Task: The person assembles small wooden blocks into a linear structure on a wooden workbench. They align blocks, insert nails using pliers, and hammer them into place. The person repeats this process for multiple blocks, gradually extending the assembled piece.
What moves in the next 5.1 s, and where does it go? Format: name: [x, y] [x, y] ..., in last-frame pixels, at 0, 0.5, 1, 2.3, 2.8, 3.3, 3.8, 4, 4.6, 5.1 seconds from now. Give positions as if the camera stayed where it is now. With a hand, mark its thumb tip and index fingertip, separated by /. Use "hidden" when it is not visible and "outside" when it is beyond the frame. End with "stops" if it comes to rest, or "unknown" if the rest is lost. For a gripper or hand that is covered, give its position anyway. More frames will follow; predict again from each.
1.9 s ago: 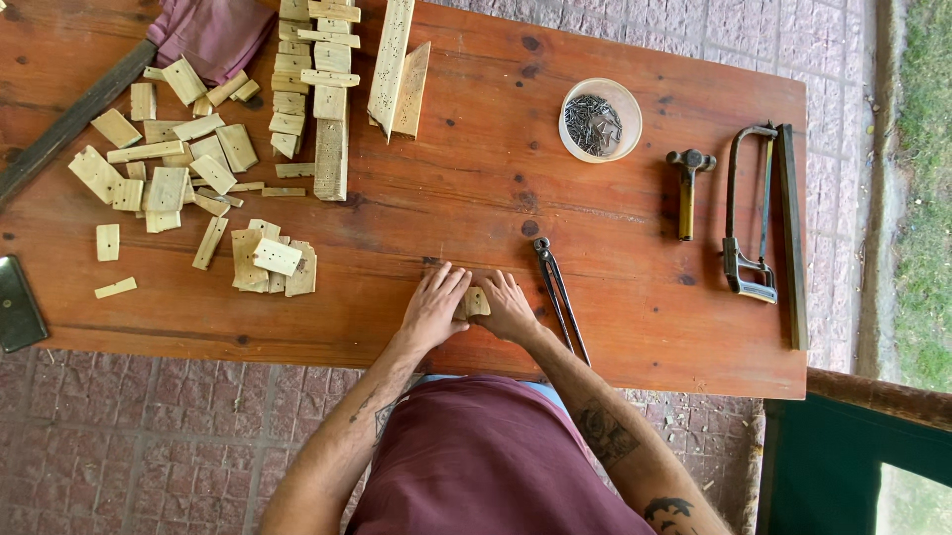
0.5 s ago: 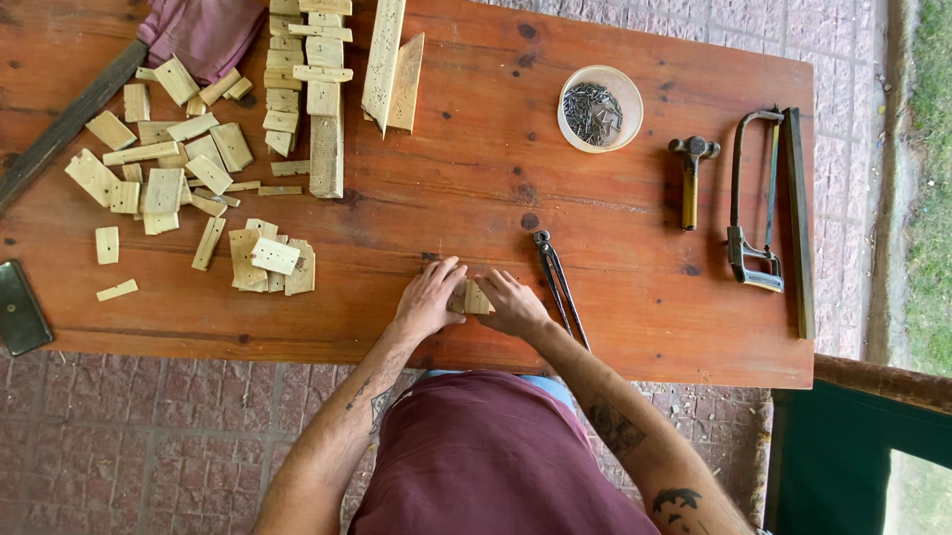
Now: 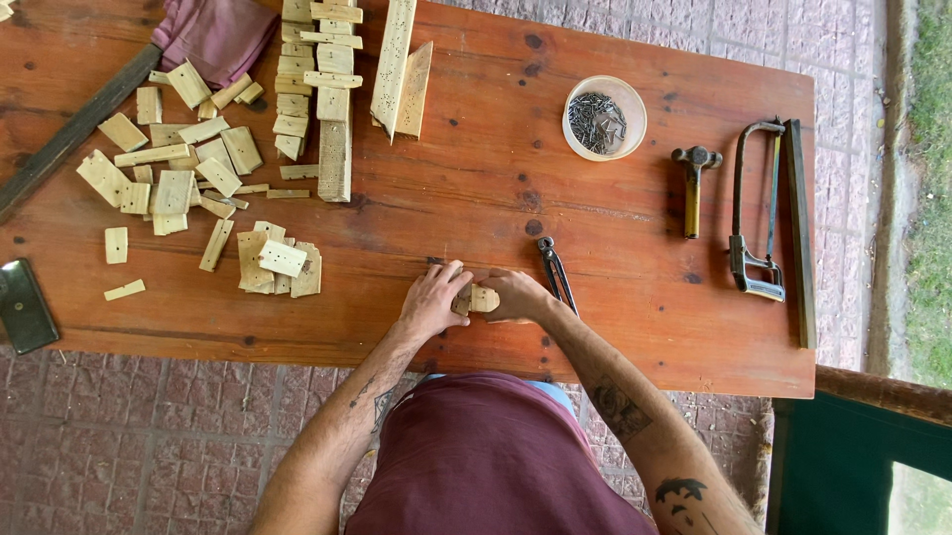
short perforated wooden strip: hidden hidden hidden hidden hidden hidden [484, 299] [484, 299] [457, 303] [463, 300]
small wooden block: [483, 299] [478, 306] [489, 298] [503, 302] [495, 303] [508, 303] [303, 270] [252, 259] stops
left hand: [466, 327]/[470, 278] [464, 325]/[470, 273] [469, 326]/[469, 272] [497, 318]/[502, 292] [499, 318]/[502, 293] [500, 315]/[506, 293] [317, 279]/[294, 263] [268, 270]/[234, 255] [450, 320]/[454, 272] [452, 322]/[453, 277]
right hand: [482, 320]/[476, 288] [479, 326]/[480, 291] [485, 310]/[489, 283] [512, 301]/[518, 297] [502, 305]/[506, 303] [536, 267]/[539, 261] [607, 145]/[615, 149] [529, 210]/[525, 210] [455, 282]/[465, 279] [456, 276]/[461, 271]

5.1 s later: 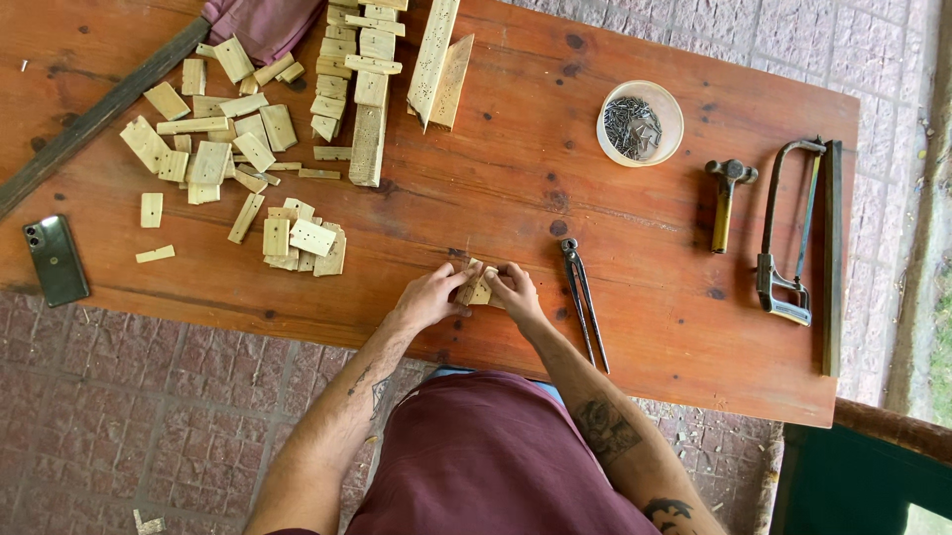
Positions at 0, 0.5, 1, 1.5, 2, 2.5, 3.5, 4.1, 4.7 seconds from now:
short perforated wooden strip: [485, 296] [502, 301] [516, 297] stops
small pale wooden block with holes: [480, 288] [506, 295] [529, 301] [530, 297] [533, 301] [530, 301] [522, 285] [511, 317] hidden
left hand: [473, 317]/[477, 272] [504, 309]/[505, 288] [523, 315]/[528, 299] [524, 316]/[527, 301] [523, 315]/[530, 302] [522, 315]/[530, 302] [517, 286]/[514, 278] [527, 281]/[530, 294] [521, 285]/[514, 309]
right hand: [480, 272]/[485, 268] [515, 289]/[520, 282] [541, 300]/[553, 299] [543, 299]/[554, 299] [540, 298]/[549, 300] [537, 299]/[548, 303] [535, 294]/[536, 295] [515, 311]/[513, 322] [504, 322]/[516, 326]

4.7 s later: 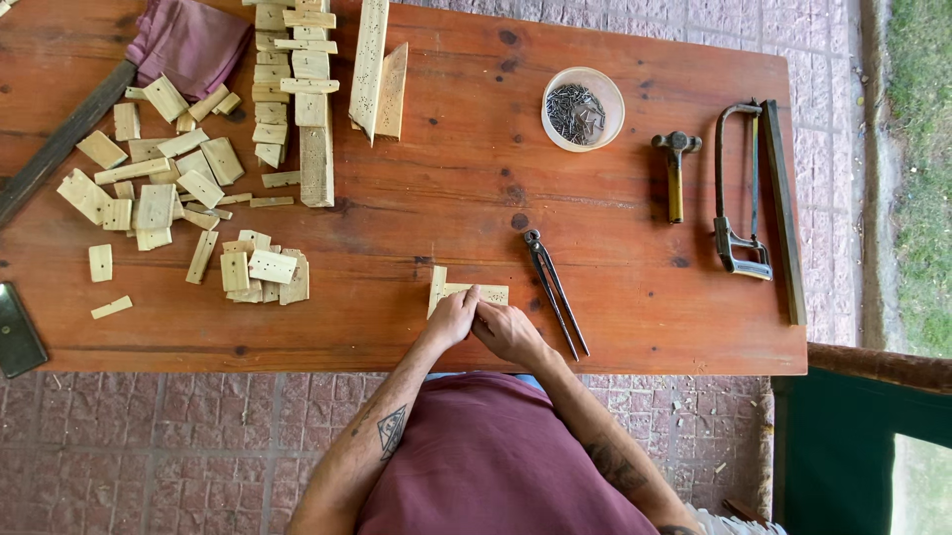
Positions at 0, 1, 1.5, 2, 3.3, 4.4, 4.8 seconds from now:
black metal pincers: [552, 287] [553, 280] [556, 302] [516, 331] [532, 355] [538, 342] [560, 342]
small pale wooden block with holes: hidden [455, 287] [449, 278] [453, 260] [466, 275] [436, 271] [477, 241]
left hand: [481, 282]/[480, 308] [436, 258]/[469, 278] [433, 253]/[463, 271] [433, 243]/[470, 252] [468, 288]/[481, 265] [469, 280]/[469, 274] [494, 242]/[492, 256]
right hand: [470, 322]/[482, 324] [558, 315]/[567, 313] [558, 316]/[559, 324] [534, 332]/[532, 360] [530, 351]/[550, 395] [545, 350]/[544, 371] [558, 355]/[552, 358]

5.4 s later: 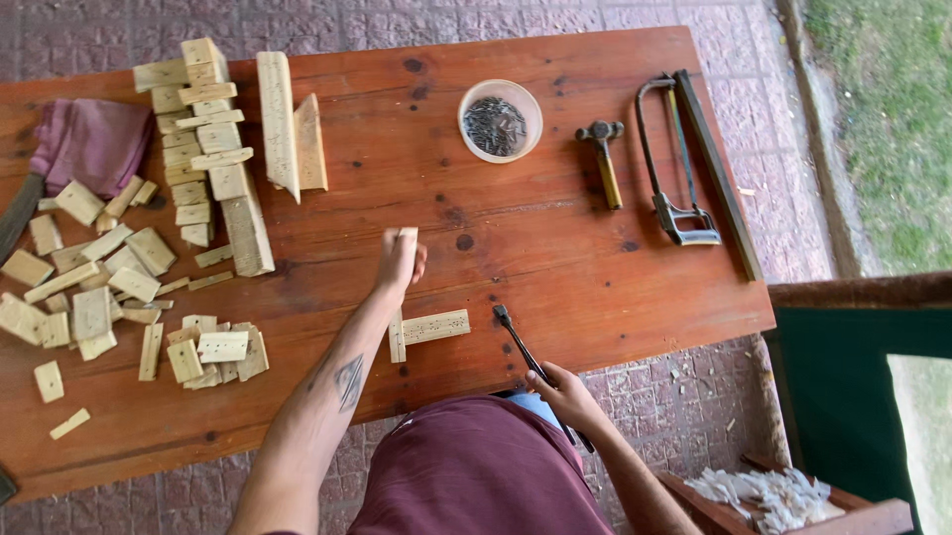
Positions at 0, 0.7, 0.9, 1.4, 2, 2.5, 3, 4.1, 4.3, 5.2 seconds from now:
black metal pincers: [535, 369] [438, 323] [439, 329] [467, 344] [478, 352] [491, 342] [471, 320] [456, 329] [461, 324] [544, 124]
short perforated wooden strip: [433, 327] [433, 327] [433, 327] [430, 325] [455, 320] [452, 321] [451, 321] [442, 328] [448, 330] [451, 327]
small pale wooden block with holes: [408, 242] [220, 345] [223, 344] [217, 348] stops
narrow wooden slat: [397, 336] [397, 336] [397, 336] [395, 328] [423, 335] [423, 338] [425, 341] [421, 344] [424, 342] [330, 388]
left hand: [413, 228]/[413, 236] [241, 360]/[228, 348] [245, 353]/[236, 342] [410, 342]/[384, 316] [440, 355]/[412, 314] [417, 348]/[403, 309] [438, 362]/[411, 305] [442, 356]/[422, 306] [444, 356]/[424, 310] [325, 379]/[310, 360]
right hand: [522, 373]/[531, 385] [447, 351]/[465, 347] [448, 356]/[464, 352] [474, 368]/[492, 370] [488, 369]/[507, 374] [499, 371]/[503, 356] [495, 332]/[491, 331] [487, 341]/[471, 334] [491, 329]/[477, 327] [541, 155]/[568, 156]

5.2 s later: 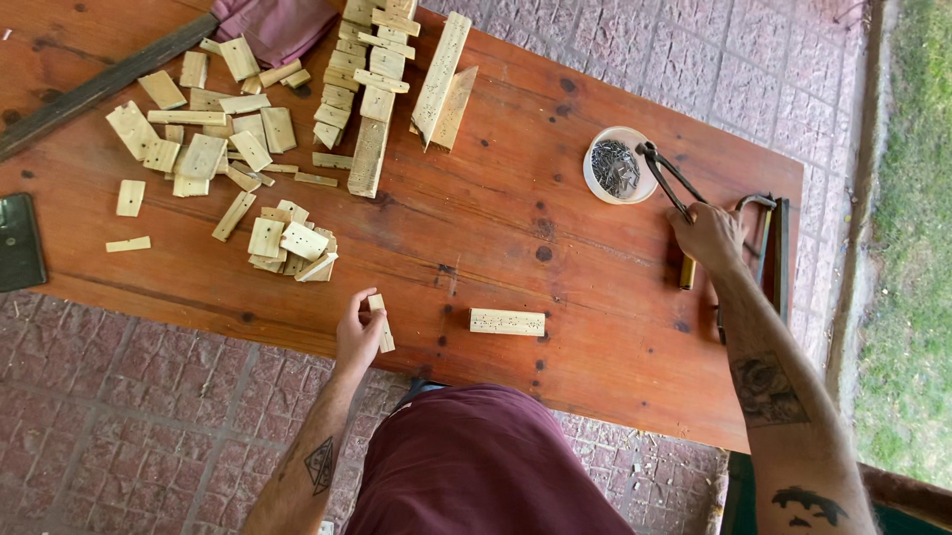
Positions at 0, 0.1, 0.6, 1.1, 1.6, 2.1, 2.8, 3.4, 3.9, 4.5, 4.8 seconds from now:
black metal pincers: [677, 186] [682, 184] [609, 275] [600, 322] [589, 321] [591, 333] stops
short perforated wooden strip: [507, 322] [507, 322] [507, 322] [507, 322] [516, 324] [490, 326] [478, 207] [461, 98] stops
narrow wooden slat: [381, 322] [379, 323] [345, 287] [320, 237] [312, 250] stops
long wooden strip with nailed crosspieces: [379, 89] [379, 89] [379, 89] [379, 89] [379, 89] [379, 89] [387, 80] [393, 71] [390, 73] [404, 183] [434, 282]
left hand: [384, 312]/[376, 289] [382, 311]/[375, 289] [345, 290]/[344, 279] [313, 232]/[318, 217] [500, 346]/[514, 307] [470, 257]/[490, 255] [386, 174]/[365, 129] [386, 171]/[369, 128] [388, 165]/[366, 129] [423, 273]/[401, 250] [455, 369]/[432, 347]
right hand: [667, 209]/[684, 222] [670, 208]/[688, 216] [604, 308]/[618, 313] [588, 347]/[598, 349] [583, 357]/[593, 350] [501, 361]/[508, 327] [463, 240]/[481, 211] [444, 122]/[460, 99] [460, 291]/[452, 269] [534, 359]/[528, 355] [563, 422]/[561, 419]

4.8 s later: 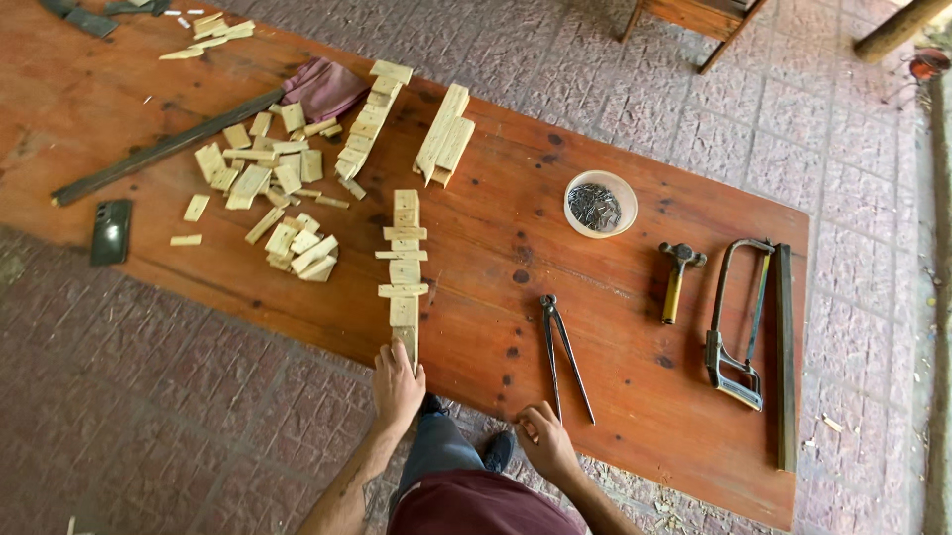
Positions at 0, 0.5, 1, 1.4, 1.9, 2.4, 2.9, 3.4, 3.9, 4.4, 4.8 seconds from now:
black metal pincers: [562, 354] [563, 353] [567, 350] [565, 378] [627, 346] [621, 313] [617, 314] [609, 313] [580, 317] [572, 318] [566, 321]
long wooden strip with nailed crosspieces: [405, 279] [458, 331] [456, 312] [443, 295] [445, 295] [453, 306] stops
left hand: [418, 364]/[397, 338] [386, 375]/[393, 335] [384, 330]/[399, 295] [387, 276]/[376, 287] [437, 281]/[450, 271] [520, 335]/[521, 304] [519, 340]/[524, 313] [540, 339]/[544, 310] [541, 348]/[548, 322] stops
right hand: [515, 426]/[514, 423] [555, 413]/[565, 400] [559, 397]/[570, 398] [546, 432]/[555, 432] [664, 354]/[667, 359] [661, 301]/[655, 294] [651, 285]/[679, 293] [621, 290]/[610, 280] [583, 309]/[589, 275] [571, 290]/[576, 297] [577, 287]/[566, 316]

